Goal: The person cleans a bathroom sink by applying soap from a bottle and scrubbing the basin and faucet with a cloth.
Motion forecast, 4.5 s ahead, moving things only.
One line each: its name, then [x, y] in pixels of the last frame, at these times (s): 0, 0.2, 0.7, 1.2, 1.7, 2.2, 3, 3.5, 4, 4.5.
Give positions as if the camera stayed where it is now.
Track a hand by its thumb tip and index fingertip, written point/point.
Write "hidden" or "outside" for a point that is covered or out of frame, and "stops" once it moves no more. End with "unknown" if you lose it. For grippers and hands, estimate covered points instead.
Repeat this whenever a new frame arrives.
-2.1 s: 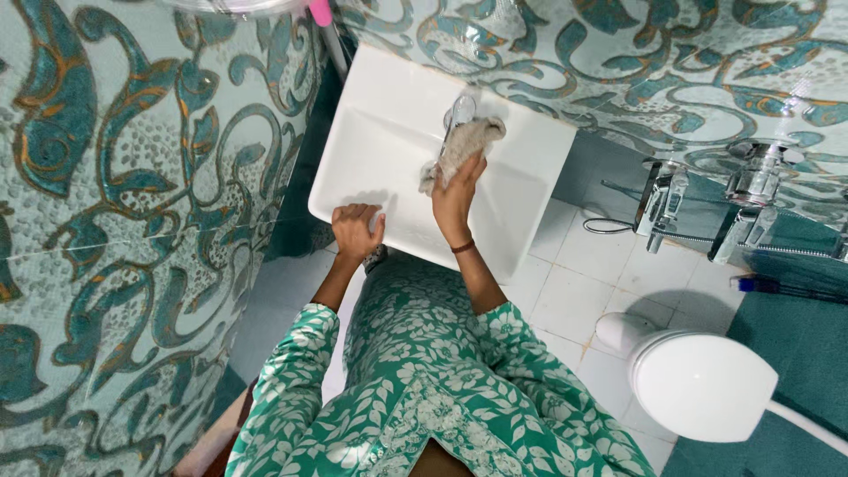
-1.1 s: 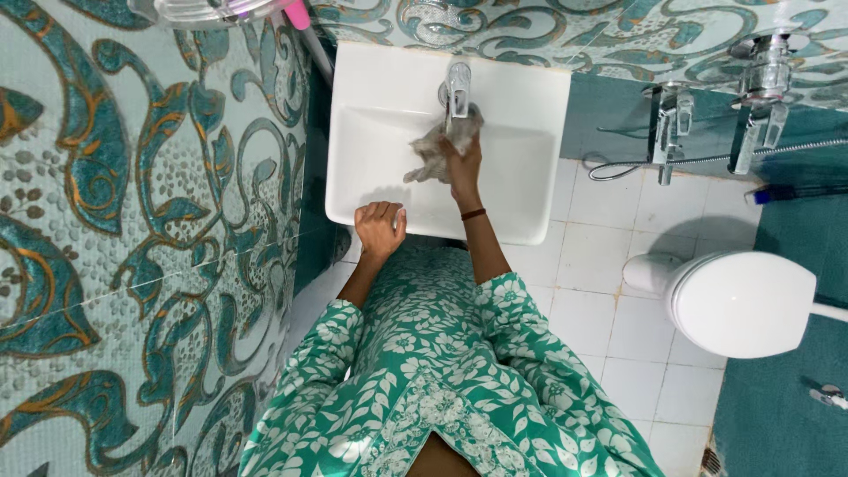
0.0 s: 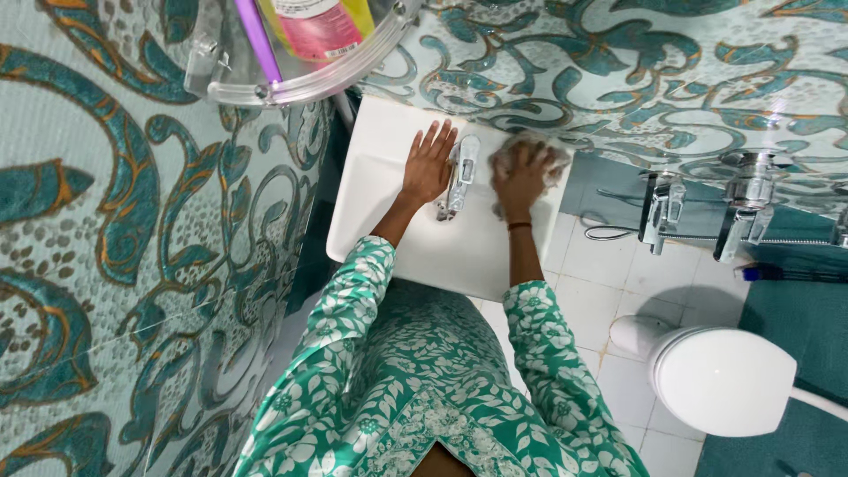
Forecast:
beige cleaning cloth: [529, 162] [507, 143] [504, 212] [410, 250] [382, 209] [369, 255] [390, 237] [374, 215] [404, 137] [378, 126]
left hand: [449, 166]/[454, 130] [458, 153]/[465, 124] [416, 234]/[409, 205] [393, 231]/[383, 209] [374, 236]/[362, 211] [337, 262]/[323, 244] [352, 246]/[333, 231] [360, 232]/[341, 215] [362, 232]/[338, 215] [356, 228]/[337, 213]
right hand: [495, 163]/[518, 145] [481, 166]/[495, 136] [481, 234]/[495, 206] [414, 263]/[413, 254] [375, 240]/[377, 214] [375, 271]/[363, 248] [400, 257]/[395, 234] [370, 243]/[363, 227] [393, 167]/[396, 133] [363, 162]/[366, 131]

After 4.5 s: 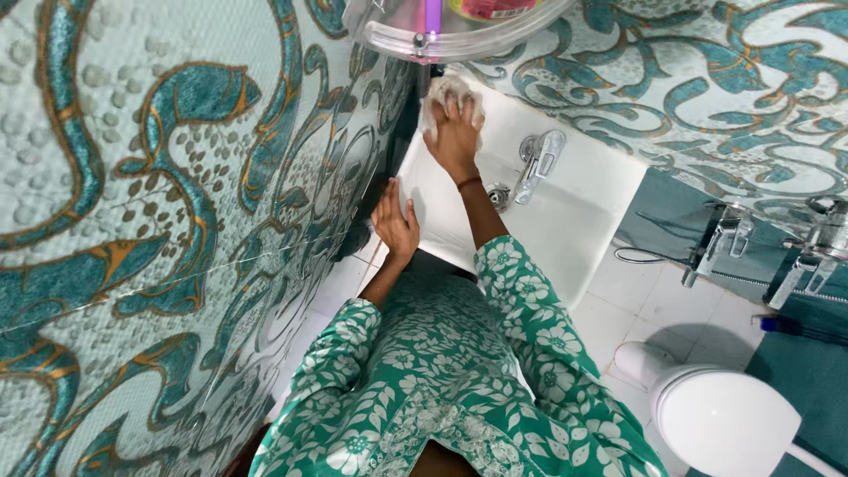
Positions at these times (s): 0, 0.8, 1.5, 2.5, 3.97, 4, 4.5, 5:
beige cleaning cloth: [450, 101] [472, 187] [463, 193] [497, 243] [604, 192] [599, 200] [616, 205] [526, 244]
left hand: [409, 198]/[393, 179] [421, 206]/[405, 181] [427, 213]/[425, 191] [434, 214]/[428, 194] [455, 221]/[452, 210] [457, 221]/[453, 210] [453, 227]/[452, 219] [495, 266]/[491, 263]
right hand: [427, 134]/[437, 103] [439, 207]/[455, 172] [434, 217]/[448, 184] [496, 254]/[513, 234] [610, 209]/[630, 201] [605, 214]/[624, 206] [598, 215]/[625, 197] [510, 263]/[512, 228]

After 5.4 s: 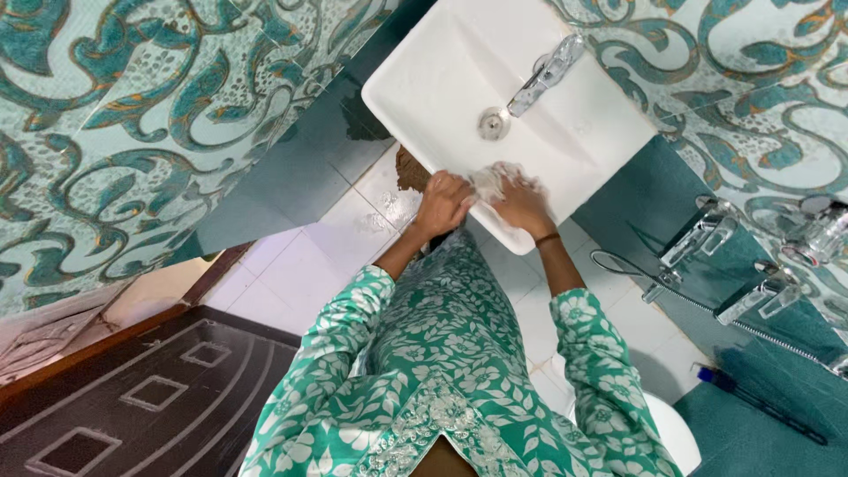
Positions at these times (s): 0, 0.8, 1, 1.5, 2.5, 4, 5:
beige cleaning cloth: [500, 183] [464, 157] [484, 199] [462, 153] [537, 177] [452, 140] [583, 124]
left hand: [471, 202]/[471, 193] [440, 174]/[432, 135] [441, 157]/[432, 125] [442, 140]/[432, 108] [421, 139]/[419, 130] [416, 151]/[431, 126] [520, 99]/[549, 69]
right hand: [489, 200]/[497, 166] [444, 179]/[449, 139] [464, 213]/[457, 181] [445, 171]/[446, 128] [520, 196]/[533, 158] [429, 154]/[462, 133] [548, 118]/[585, 90]

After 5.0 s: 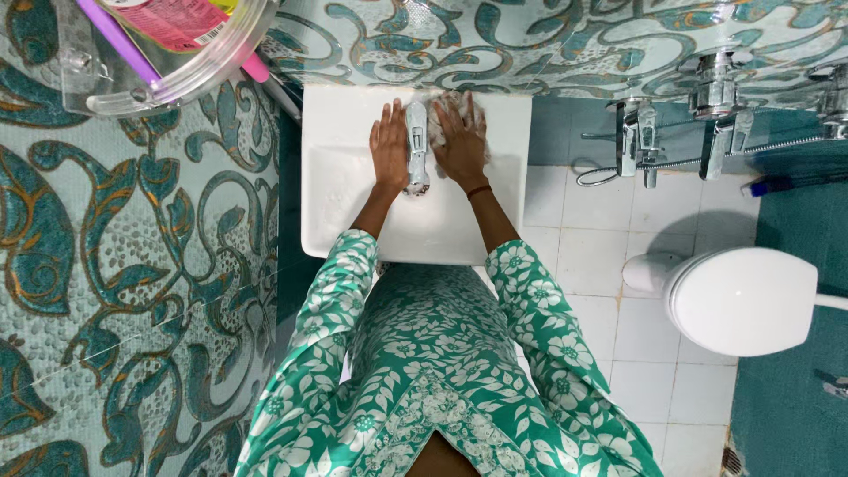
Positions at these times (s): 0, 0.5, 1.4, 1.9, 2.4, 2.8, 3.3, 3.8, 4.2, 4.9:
beige cleaning cloth: [458, 119] [492, 130] [392, 187] [396, 181] [403, 184] [392, 209] [394, 195] [401, 202] [402, 205] [400, 189]
chrome faucet lever: [417, 126] [417, 126] [403, 127] [396, 128] [416, 120] [429, 121] stops
left hand: [406, 143]/[402, 110] [387, 157]/[369, 131] [393, 206]/[378, 195] [403, 215]/[398, 214] [406, 198]/[397, 196] [376, 210]/[379, 197] [378, 185]/[396, 191] [398, 177]/[410, 166] [415, 189]/[402, 177] [403, 198]/[395, 178]
right hand: [434, 138]/[437, 101] [475, 144]/[497, 116] [371, 130]/[396, 100] [382, 144]/[385, 127] [414, 132]/[424, 106] [405, 188]/[400, 191] [401, 174]/[392, 183] [399, 186]/[401, 189] [413, 183]/[415, 175] [403, 196]/[408, 176]

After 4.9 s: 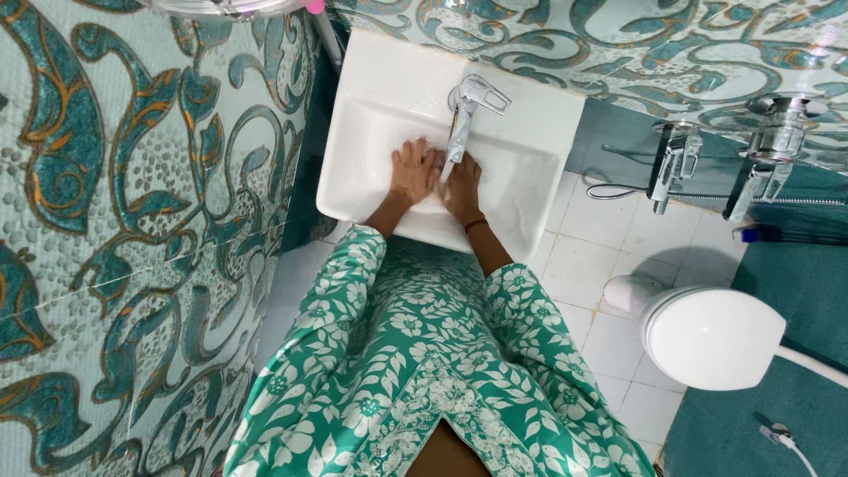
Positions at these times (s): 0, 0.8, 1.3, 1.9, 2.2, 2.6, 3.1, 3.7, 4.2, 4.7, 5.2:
beige cleaning cloth: [436, 162] [438, 162] [442, 180] [426, 170] [445, 199] [447, 195] [443, 184] [441, 183] [436, 195] [442, 187] [426, 187]
left hand: [436, 172]/[433, 149] [441, 157]/[433, 148] [417, 135]/[423, 140] [406, 156]/[407, 138] [424, 193]/[427, 175] [415, 168]/[414, 180] [428, 169]/[447, 164] [426, 166]/[452, 161] [411, 171]/[433, 167] [420, 170]/[442, 163] [420, 172]/[429, 172]
right hand: [439, 170]/[449, 151] [444, 162]/[450, 160] [466, 168]/[464, 164] [471, 196]/[483, 188] [480, 210]/[477, 200] [462, 193]/[449, 177] [426, 194]/[427, 179] [457, 171]/[447, 171] [455, 173]/[447, 167] [416, 216]/[414, 199] [432, 170]/[433, 172]

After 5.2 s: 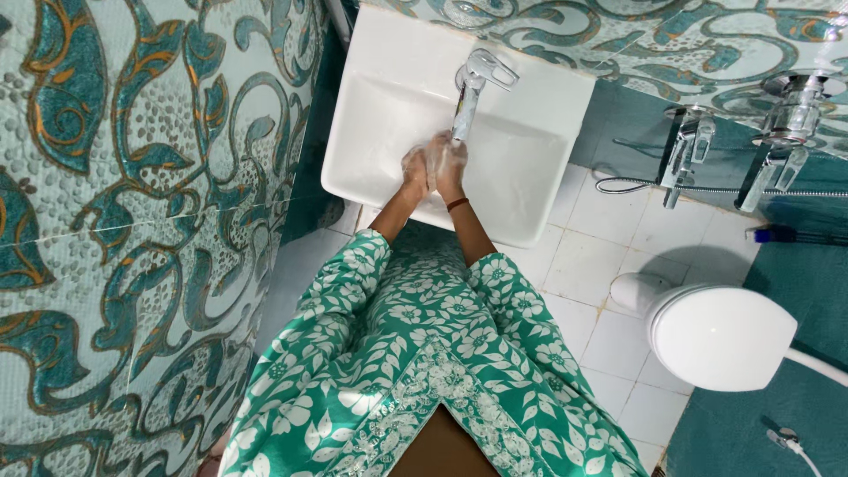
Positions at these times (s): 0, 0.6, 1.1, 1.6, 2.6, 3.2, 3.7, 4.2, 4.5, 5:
beige cleaning cloth: [432, 159] [383, 159] [377, 159] [375, 152] [413, 33] stops
left hand: [426, 141]/[435, 142] [361, 141]/[379, 137] [354, 146]/[372, 134] [356, 140]/[375, 130] [423, 29]/outside [444, 102]/[466, 101] [442, 96]/[472, 91] [462, 89]/[475, 89] [458, 85]/[467, 87] [467, 93]/[486, 92]
right hand: [438, 139]/[439, 141] [459, 106]/[444, 92] [465, 108]/[450, 93] [468, 111]/[454, 100] [480, 109]/[471, 95] [491, 117]/[488, 101] [492, 126]/[487, 102] [496, 125]/[492, 107] [500, 125]/[493, 103] [508, 125]/[504, 104]

